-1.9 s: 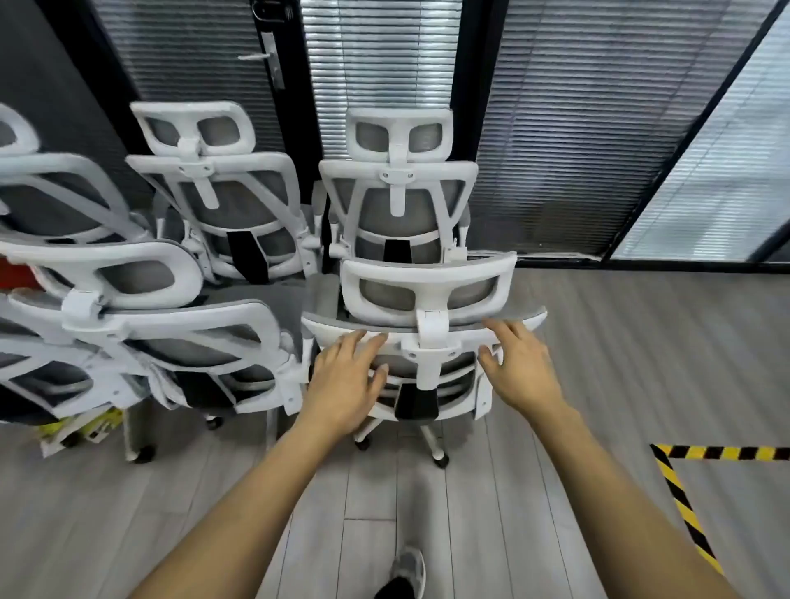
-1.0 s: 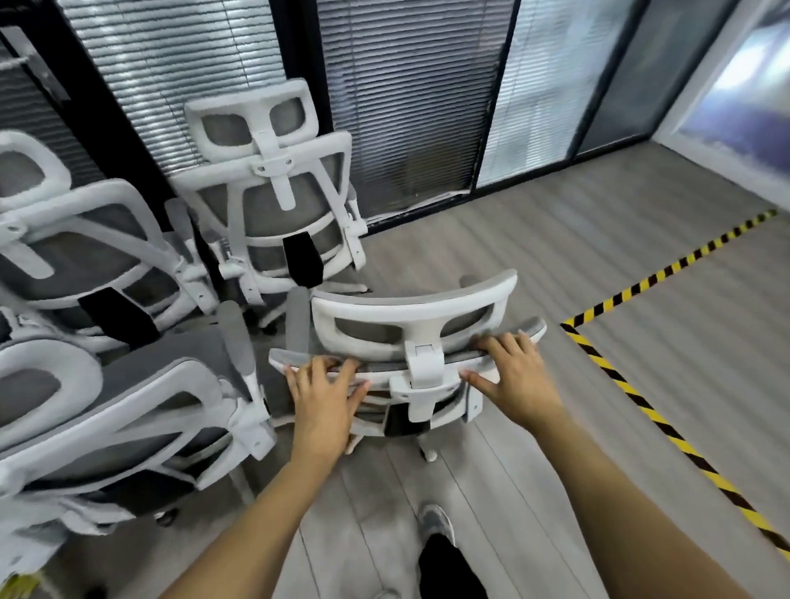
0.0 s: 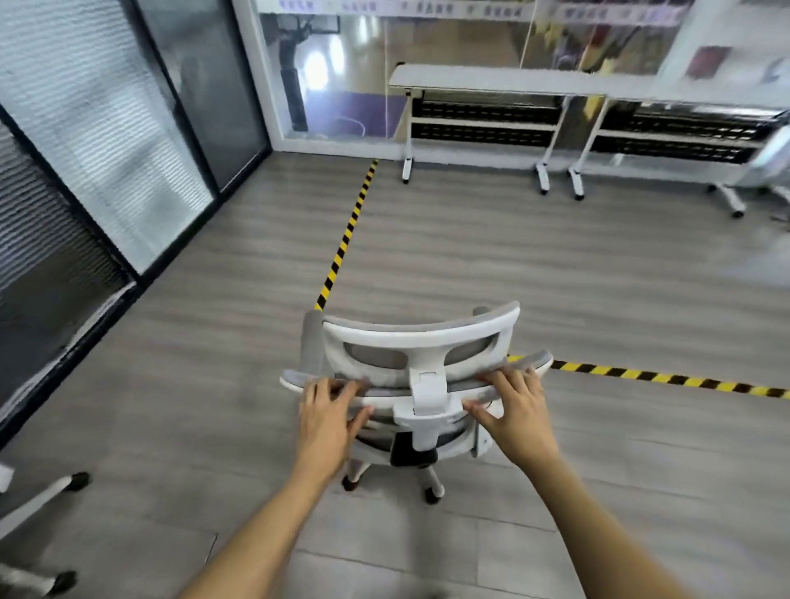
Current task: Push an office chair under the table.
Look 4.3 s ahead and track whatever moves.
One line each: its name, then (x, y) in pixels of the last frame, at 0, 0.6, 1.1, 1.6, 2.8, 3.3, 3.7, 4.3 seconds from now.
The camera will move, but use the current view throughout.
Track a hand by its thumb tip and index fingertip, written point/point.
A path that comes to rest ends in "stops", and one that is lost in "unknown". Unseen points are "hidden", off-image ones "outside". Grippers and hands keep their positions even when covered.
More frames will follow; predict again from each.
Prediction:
white mesh office chair: (416, 398) (599, 276) (703, 213) outside outside outside outside outside
left hand: (376, 399)/(370, 382) (554, 269)/(549, 258) (663, 207)/(658, 199) (755, 167)/(746, 160) outside outside outside outside
right hand: (474, 395)/(489, 378) (637, 290)/(644, 284) (734, 234)/(745, 229) outside outside outside outside outside

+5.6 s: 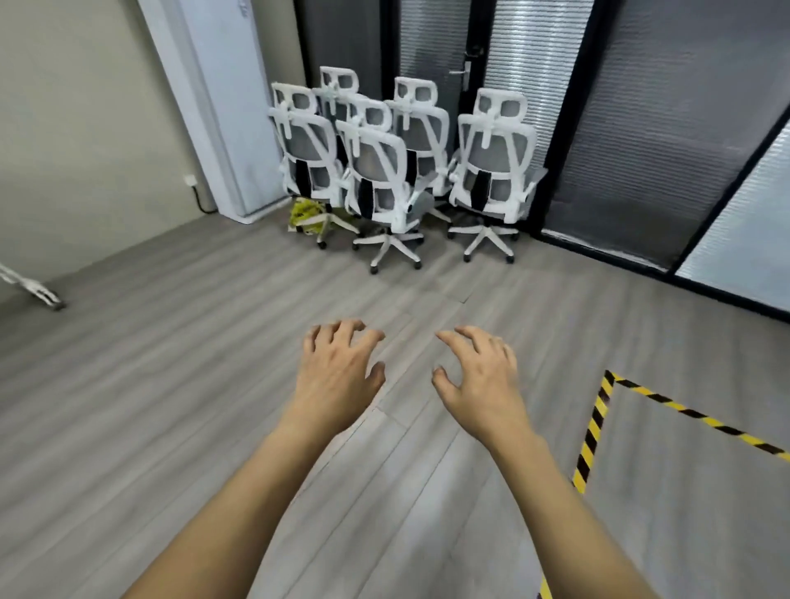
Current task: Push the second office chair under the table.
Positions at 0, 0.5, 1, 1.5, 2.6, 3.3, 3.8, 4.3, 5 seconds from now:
white mesh office chair: (380, 185) (380, 185) (380, 185) (380, 185) (374, 180) (367, 190) (379, 211) (414, 252) (505, 362)
left hand: (378, 355)/(375, 329) (344, 196)/(343, 187) (347, 137)/(346, 133) (330, 116)/(331, 113) (343, 127)/(343, 125) (343, 135)/(348, 136) (366, 156)/(374, 158) (410, 196)/(419, 195) (529, 301)/(544, 303)
right hand: (434, 358)/(437, 327) (380, 202)/(382, 184) (372, 140)/(374, 129) (358, 120)/(360, 113) (360, 131)/(368, 132) (339, 142)/(345, 147) (350, 164)/(353, 171) (383, 207)/(385, 218) (471, 332)/(477, 341)

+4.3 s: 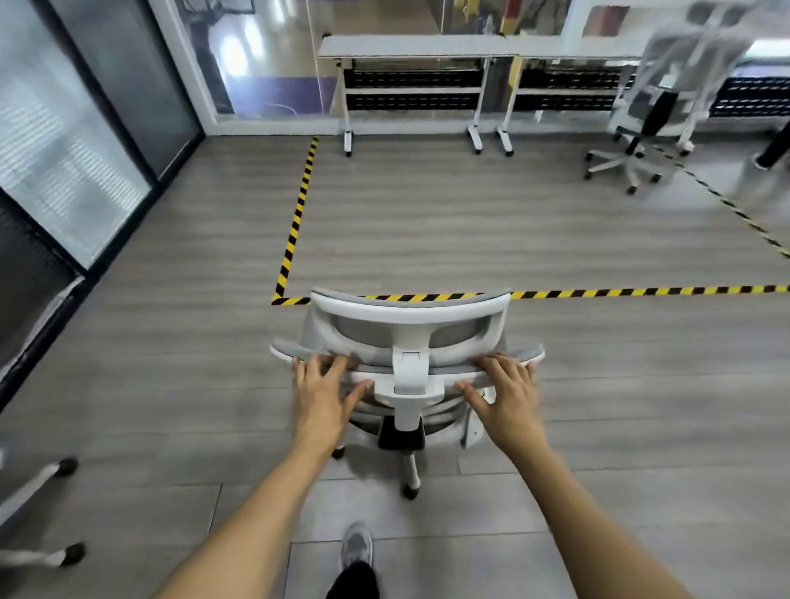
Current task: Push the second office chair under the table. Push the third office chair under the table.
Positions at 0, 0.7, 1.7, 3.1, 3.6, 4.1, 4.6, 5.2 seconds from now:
white mesh office chair: (406, 383) (504, 220) (569, 95) (596, 32) (630, 5) outside hidden hidden
left hand: (368, 381)/(353, 368) (490, 179)/(483, 173) (560, 72)/(555, 69) (581, 35)/(580, 26) (610, 14)/(608, 13) (606, 3)/(598, 0) (608, 20)/(595, 23) (566, 95)/(557, 94)
right hand: (462, 383)/(474, 369) (551, 202)/(556, 195) (605, 82)/(606, 79) (617, 36)/(617, 31) (628, 14)/(624, 11) (608, 1)/outside (592, 21)/(584, 12) (542, 88)/(533, 83)

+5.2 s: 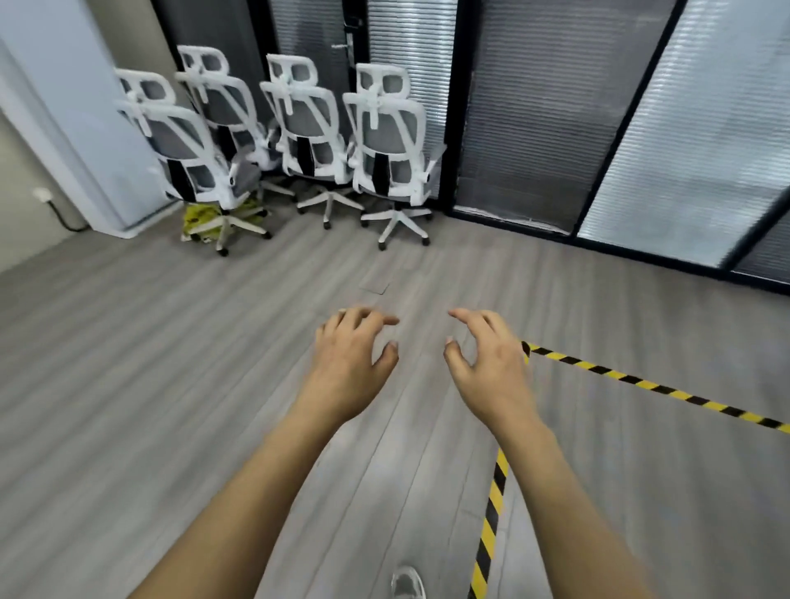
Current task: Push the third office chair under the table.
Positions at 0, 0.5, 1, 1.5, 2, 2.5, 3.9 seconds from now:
white mesh office chair: (191, 158) (191, 158) (191, 158) (191, 158) (191, 158) (184, 157) (216, 200)
left hand: (393, 340)/(394, 318) (264, 201)/(264, 193) (200, 134)/(200, 130) (151, 104)/(151, 102) (116, 90)/(118, 89) (124, 94)/(127, 93) (154, 123)/(165, 126)
right hand: (451, 339)/(450, 311) (300, 198)/(297, 184) (227, 132)/(223, 122) (176, 100)/(172, 93) (146, 87)/(144, 82) (160, 100)/(167, 104) (140, 137)/(153, 147)

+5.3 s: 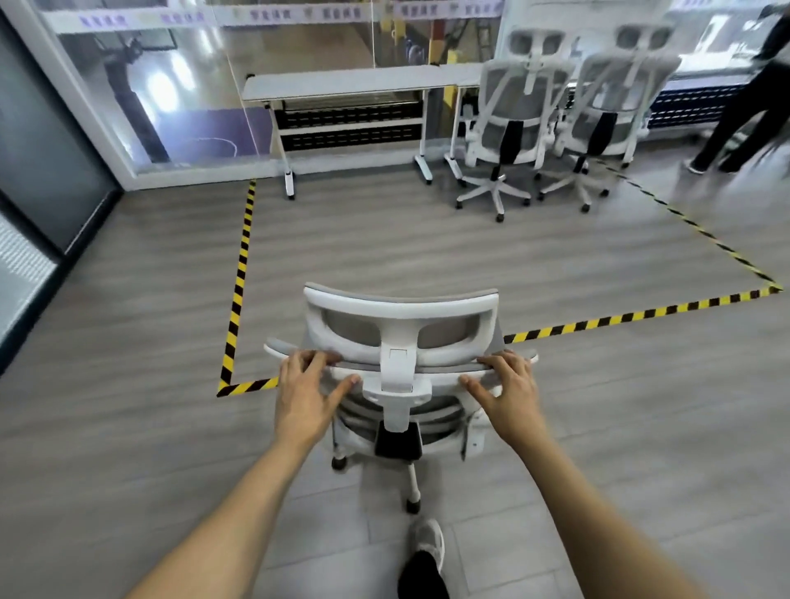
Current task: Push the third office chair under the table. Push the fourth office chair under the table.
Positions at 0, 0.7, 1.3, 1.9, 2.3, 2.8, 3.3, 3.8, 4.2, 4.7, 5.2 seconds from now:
white mesh office chair: (399, 385) (419, 233) (421, 168) (427, 139) (424, 133) (423, 121) stops
left hand: (359, 366)/(343, 352) (400, 165)/(391, 162) (413, 97)/(404, 98) (419, 70)/(411, 70) (417, 70)/(413, 61) (420, 57)/(417, 53) (388, 55)/(382, 55) (340, 117)/(331, 117) (253, 218)/(239, 219) outside outside
right hand: (466, 369)/(478, 355) (457, 166)/(464, 163) (453, 97)/(458, 98) (452, 67)/(457, 72) (455, 67)/(457, 64) (446, 49)/(443, 45) (393, 56)/(386, 51) (327, 111)/(317, 107) (229, 200)/(210, 206) outside outside

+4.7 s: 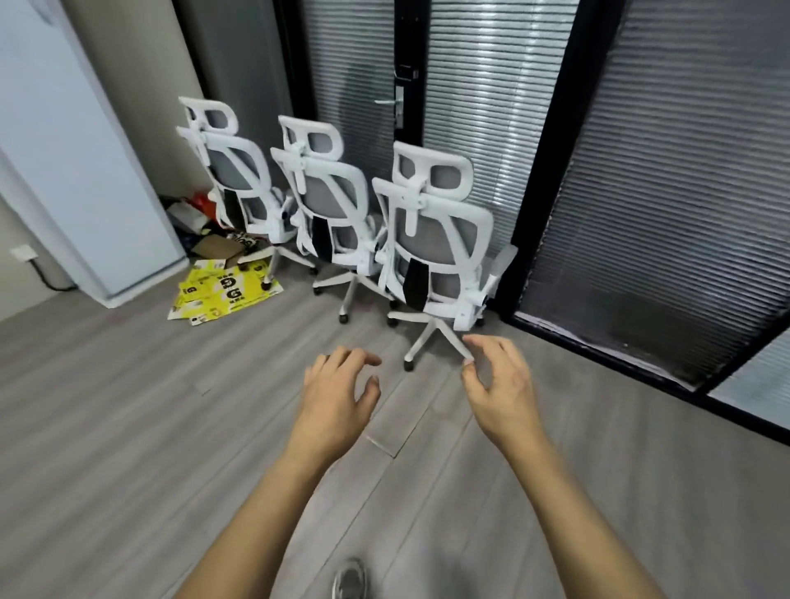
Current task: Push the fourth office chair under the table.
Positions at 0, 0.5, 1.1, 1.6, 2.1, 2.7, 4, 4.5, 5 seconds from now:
white mesh office chair: (434, 253) (434, 253) (427, 252) (428, 264) (428, 312) (401, 468) hidden hidden hidden
left hand: (372, 378)/(377, 364) (375, 222)/(379, 215) (398, 186)/(398, 184) (386, 192)/(392, 192) (384, 220)/(400, 220) (368, 339)/(398, 350) unknown
right hand: (468, 363)/(463, 339) (438, 220)/(439, 209) (437, 201)/(449, 200) (415, 205)/(431, 210) (389, 248)/(400, 259) (322, 387)/(317, 423) unknown

